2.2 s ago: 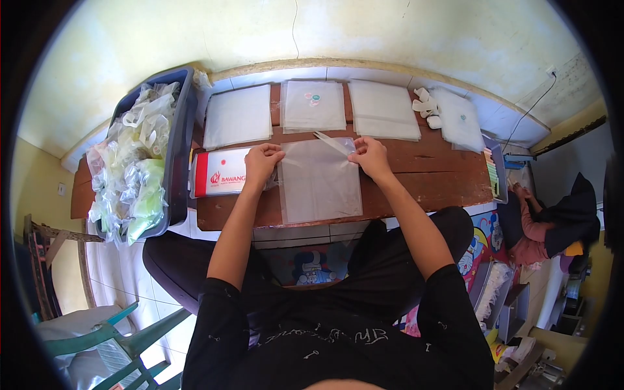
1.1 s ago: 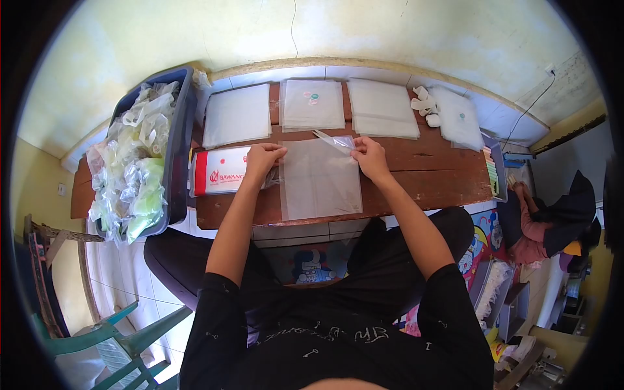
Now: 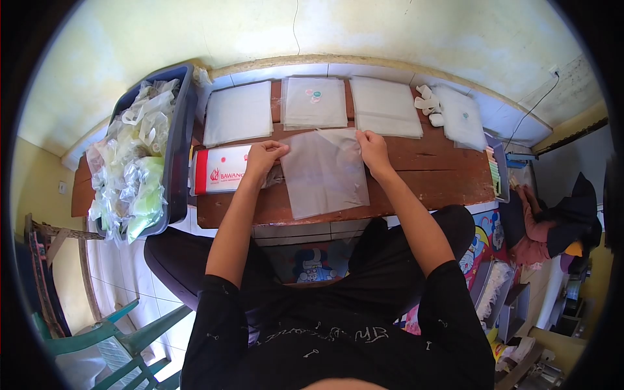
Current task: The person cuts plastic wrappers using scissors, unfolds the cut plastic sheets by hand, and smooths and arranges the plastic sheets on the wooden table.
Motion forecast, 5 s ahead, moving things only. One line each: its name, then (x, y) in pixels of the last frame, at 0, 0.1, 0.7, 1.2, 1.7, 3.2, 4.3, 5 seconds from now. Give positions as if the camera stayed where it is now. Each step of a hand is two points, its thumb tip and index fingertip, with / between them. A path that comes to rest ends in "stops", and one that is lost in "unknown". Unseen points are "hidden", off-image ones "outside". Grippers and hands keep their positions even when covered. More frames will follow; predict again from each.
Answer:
black-handled scissors: (348, 147) (348, 147) (348, 147) (348, 147) (348, 147) (356, 153) (359, 133) (350, 127)
clear plastic wrapper sheet: (324, 174) (324, 173) (322, 174) (324, 175) (325, 175) (323, 174) (313, 159) (315, 158)
left hand: (287, 148)/(286, 149) (287, 147)/(285, 149) (286, 146)/(285, 149) (287, 149)/(284, 150) (287, 148)/(285, 149) (285, 146)/(283, 149) (274, 127)/(274, 132) (277, 129)/(277, 131)
right hand: (356, 133)/(356, 142) (357, 131)/(355, 141) (347, 145)/(349, 148) (352, 149)/(353, 146) (354, 149)/(354, 146) (369, 162)/(372, 150) (353, 144)/(365, 136) (348, 137)/(357, 128)

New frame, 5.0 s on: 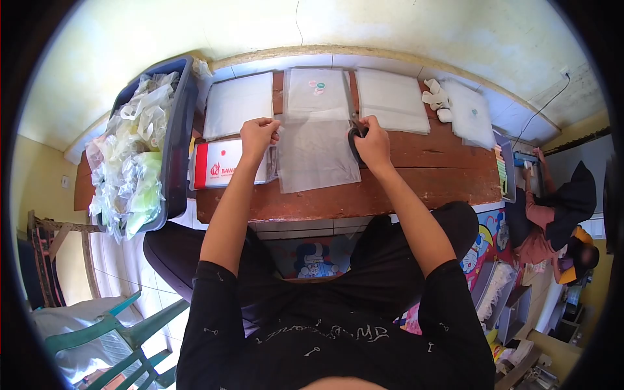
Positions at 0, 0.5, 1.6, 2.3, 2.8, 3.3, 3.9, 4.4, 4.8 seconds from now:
black-handled scissors: (354, 121) (354, 108) (355, 123) (349, 114) (349, 110) (369, 103) (368, 93) (343, 66) (364, 72)
clear plastic wrapper sheet: (317, 152) (318, 144) (318, 147) (317, 146) (317, 143) (326, 134) (323, 127) (318, 102) (312, 118)
left hand: (278, 122)/(278, 124) (280, 117)/(281, 118) (307, 141)/(300, 121) (332, 160)/(329, 141) (326, 154)/(321, 138) (323, 145)/(318, 130) (313, 136)/(305, 121) (289, 111)/(282, 112) (280, 112)/(282, 110)
right hand: (351, 131)/(361, 122) (348, 118)/(361, 110) (357, 135)/(366, 127) (350, 123)/(359, 115) (352, 120)/(359, 111) (364, 112)/(373, 106) (362, 100)/(372, 96) (334, 79)/(344, 64) (344, 86)/(355, 72)

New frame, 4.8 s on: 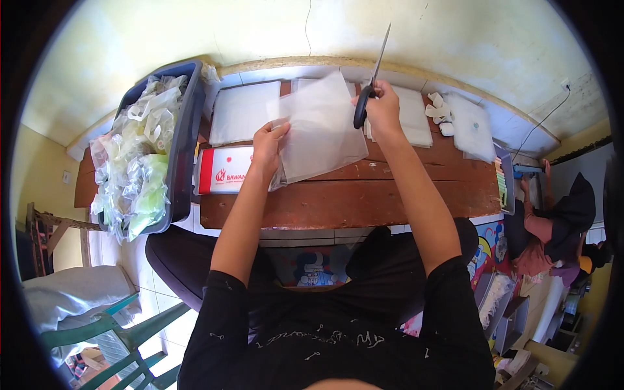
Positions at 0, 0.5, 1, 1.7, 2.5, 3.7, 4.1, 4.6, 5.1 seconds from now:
black-handled scissors: (371, 86) (361, 105) (354, 120) (355, 117) (354, 120) (353, 122) (380, 162) (387, 206) (387, 209)
left hand: (288, 122)/(289, 120) (286, 121)/(282, 117) (289, 117)/(284, 123) (296, 129)/(286, 128) (294, 133)/(278, 116) (327, 139)/(316, 117) stops
right hand: (352, 99)/(363, 85) (359, 115)/(365, 107) (357, 134)/(364, 125) (358, 129)/(366, 119) (360, 130)/(365, 120) (359, 133)/(364, 122) (380, 172)/(389, 164) (391, 221)/(400, 210) (387, 225)/(398, 214)

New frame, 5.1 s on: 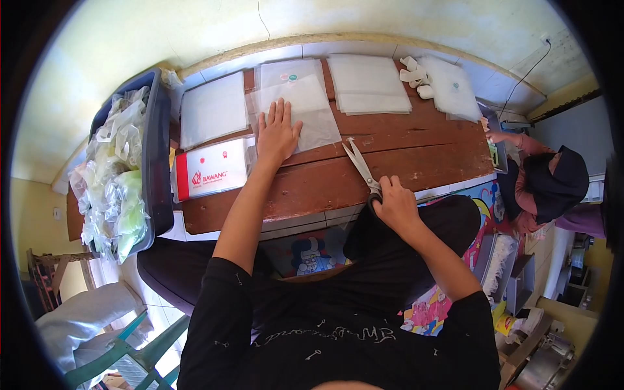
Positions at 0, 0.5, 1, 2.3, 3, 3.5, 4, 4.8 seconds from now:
black-handled scissors: (372, 183) (368, 178) (353, 162) (353, 156) (353, 154) (348, 146) (353, 152) (348, 142)
right hand: (375, 200)/(384, 187) (371, 195)/(379, 182) (358, 179)/(367, 169) (357, 172)/(368, 162) (358, 169)/(370, 162) (350, 161)/(362, 152) (356, 167)/(369, 159) (356, 155)/(366, 148)

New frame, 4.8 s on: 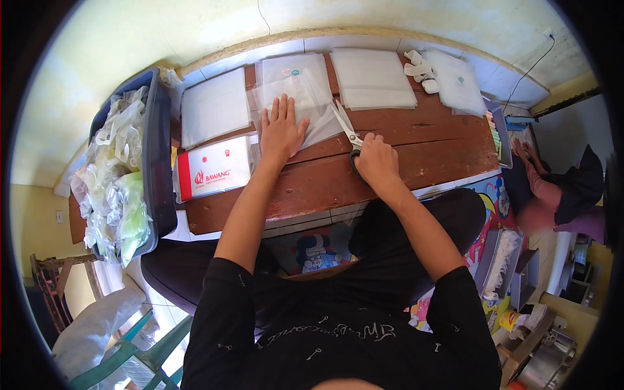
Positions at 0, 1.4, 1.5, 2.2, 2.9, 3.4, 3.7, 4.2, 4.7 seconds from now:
black-handled scissors: (354, 138) (347, 119) (347, 118) (341, 104) (338, 72) (356, 119) (364, 133) (365, 137) (365, 144)
right hand: (362, 151)/(371, 144) (358, 132)/(366, 125) (357, 129)/(365, 123) (354, 114)/(358, 112) (350, 83)/(352, 83) (359, 135)/(371, 125) (366, 151)/(379, 141) (368, 157)/(378, 145) (372, 161)/(372, 153)

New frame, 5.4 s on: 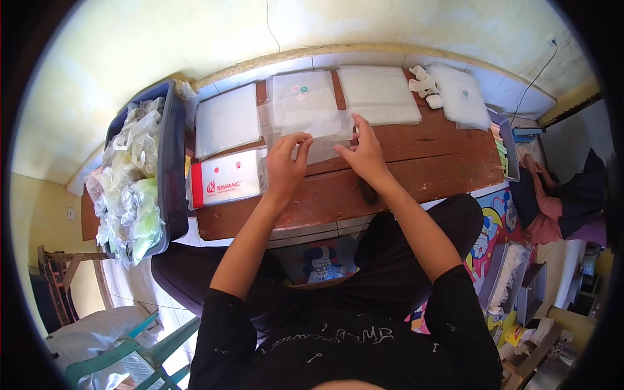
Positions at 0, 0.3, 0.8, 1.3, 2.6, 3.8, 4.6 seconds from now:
clear plastic wrapper sheet: (314, 134) (309, 145) (311, 158) (294, 140) (225, 121) stops
clear plastic sheet: (300, 107) (300, 107) (300, 107) (300, 107) (300, 107) (300, 107) (296, 131)
left hand: (310, 142)/(308, 139) (275, 130)/(280, 132) (280, 148)/(284, 148) (243, 139)/(253, 141) (198, 134)/(192, 124) (198, 134)/(193, 128) (291, 158)/(285, 150)
right hand: (338, 145)/(349, 124) (348, 126)/(355, 121) (353, 126)/(353, 126) (330, 144)/(327, 136) (257, 107)/(261, 90) (252, 110)/(252, 97) (335, 157)/(335, 145)

